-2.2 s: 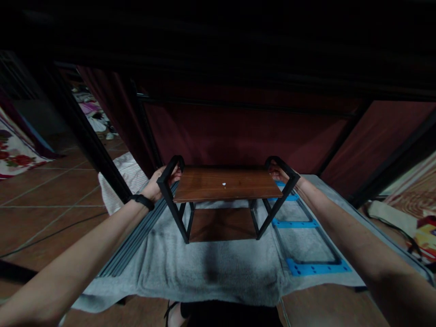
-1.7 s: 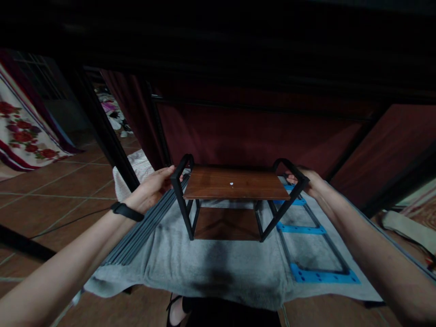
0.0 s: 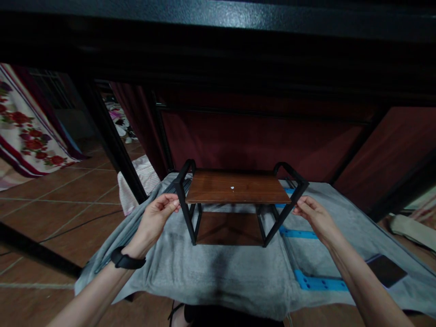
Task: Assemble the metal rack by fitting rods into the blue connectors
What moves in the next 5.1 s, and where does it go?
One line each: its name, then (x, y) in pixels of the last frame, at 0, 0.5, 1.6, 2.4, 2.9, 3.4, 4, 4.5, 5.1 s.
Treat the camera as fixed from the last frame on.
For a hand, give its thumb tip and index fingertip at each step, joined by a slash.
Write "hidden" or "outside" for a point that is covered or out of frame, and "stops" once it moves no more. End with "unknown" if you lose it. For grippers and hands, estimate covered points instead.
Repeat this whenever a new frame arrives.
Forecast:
left hand: (182, 202)/(179, 199) (182, 201)/(180, 199) (179, 198)/(179, 195) (166, 193)/(167, 188) (171, 175)/(178, 176) (171, 185)/(176, 183) (169, 200)/(171, 198) (179, 247)/(184, 245) (185, 250)/(187, 252)
right hand: (297, 201)/(296, 204) (298, 201)/(297, 204) (301, 199)/(298, 202) (318, 184)/(317, 182) (305, 176)/(301, 176) (296, 192)/(295, 193) (295, 201)/(293, 202) (279, 258)/(278, 262) (288, 267)/(290, 275)

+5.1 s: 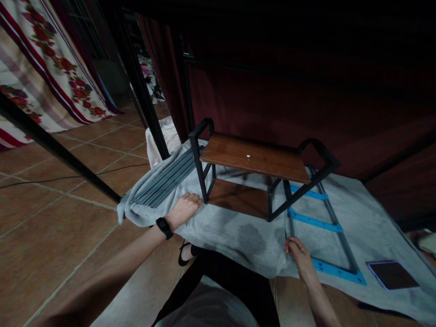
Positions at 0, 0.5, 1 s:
left hand: (197, 204)/(198, 206) (191, 190)/(192, 193) (182, 141)/(182, 144)
right hand: (288, 241)/(288, 248) (311, 213)/(310, 212) (338, 183)/(335, 181)

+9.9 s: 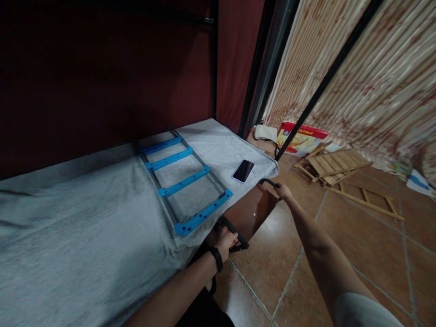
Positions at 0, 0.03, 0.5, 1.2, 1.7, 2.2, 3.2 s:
left hand: (241, 235)/(237, 234) (241, 234)/(237, 233) (242, 235)/(237, 236) (215, 253)/(214, 254) (211, 258)/(211, 258) (166, 256)/(171, 257) outside/(4, 315)
right hand: (274, 188)/(273, 186) (275, 188)/(273, 186) (277, 192)/(277, 187) (279, 192)/(284, 186) (284, 191)/(290, 186) (255, 191)/(254, 181) (220, 185)/(223, 184)

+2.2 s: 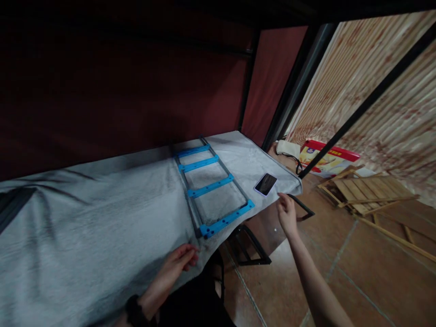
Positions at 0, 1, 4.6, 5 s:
ladder-shaped rack side with blue connectors: (211, 185) (210, 187) (91, 238) (84, 242)
ladder-shaped rack side with blue connectors: hidden (212, 190) (209, 187) (202, 188)
left hand: (196, 251)/(198, 254) (73, 287)/(69, 272) (21, 287)/(28, 279) (18, 294)/(28, 278)
right hand: (279, 205)/(277, 195) (244, 194)/(246, 194) (223, 186)/(223, 181) (158, 257)/(161, 244)

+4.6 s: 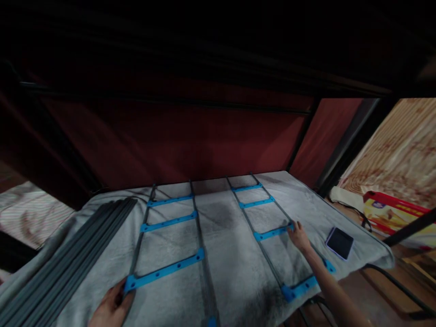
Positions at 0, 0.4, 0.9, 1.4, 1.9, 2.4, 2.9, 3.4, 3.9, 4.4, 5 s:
left hand: (130, 289)/(129, 281) (128, 296)/(131, 280) (133, 292)/(138, 275) (134, 293)/(139, 277) (135, 291)/(140, 274) (138, 290)/(142, 267) (140, 285)/(144, 268) outside/(59, 311) (53, 319)/(63, 310) unknown
right hand: (289, 230)/(286, 224) (227, 301)/(226, 285) (215, 304)/(213, 285) (216, 306)/(215, 286) (217, 303)/(216, 281) (215, 301)/(215, 280) (212, 303)/(215, 280) (215, 301)/(214, 279) stops

